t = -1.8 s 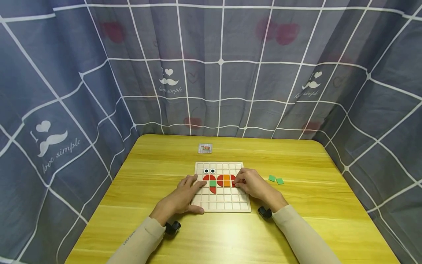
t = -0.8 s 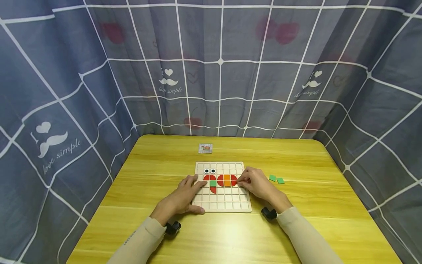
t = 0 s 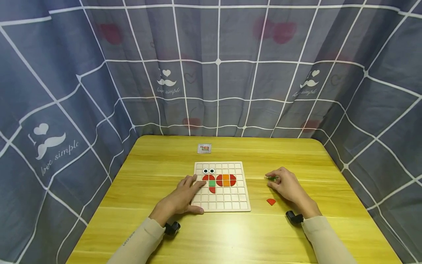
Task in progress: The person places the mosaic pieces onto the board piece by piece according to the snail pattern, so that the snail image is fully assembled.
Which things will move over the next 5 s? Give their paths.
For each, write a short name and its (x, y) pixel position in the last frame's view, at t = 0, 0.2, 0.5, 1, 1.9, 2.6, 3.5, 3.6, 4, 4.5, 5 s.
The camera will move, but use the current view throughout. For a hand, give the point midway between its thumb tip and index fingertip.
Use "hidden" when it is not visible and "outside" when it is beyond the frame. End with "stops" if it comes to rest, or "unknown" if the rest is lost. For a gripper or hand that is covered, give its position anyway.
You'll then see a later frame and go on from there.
green square mosaic piece: (272, 177) (272, 177) (271, 178) (270, 178) (250, 181) (224, 191) (219, 191) stops
right hand: (266, 182) (269, 179) (269, 179) (268, 180) (248, 183) (223, 193) (218, 193) (217, 193) (217, 194) (227, 189) (252, 184)

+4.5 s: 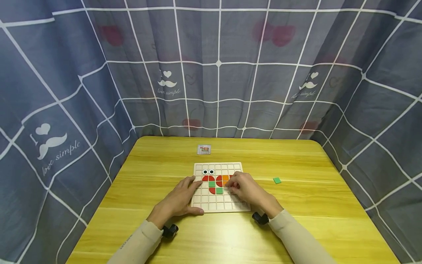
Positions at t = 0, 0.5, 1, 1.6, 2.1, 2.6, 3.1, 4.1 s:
green square mosaic piece: (278, 180) (278, 180) (278, 180) (276, 181) (275, 181) (264, 182) (246, 186) (228, 191)
right hand: (227, 190) (251, 184) (269, 182) (273, 183) (272, 184) (261, 185) (244, 188) (227, 195)

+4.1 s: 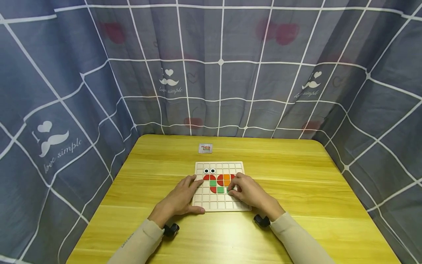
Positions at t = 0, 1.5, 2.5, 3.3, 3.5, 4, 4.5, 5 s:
red quarter-circle mosaic piece: hidden hidden (271, 200) (257, 195) (248, 190) (236, 188) stops
right hand: (228, 194) (238, 194) (267, 204) (255, 197) (247, 193) (235, 190) stops

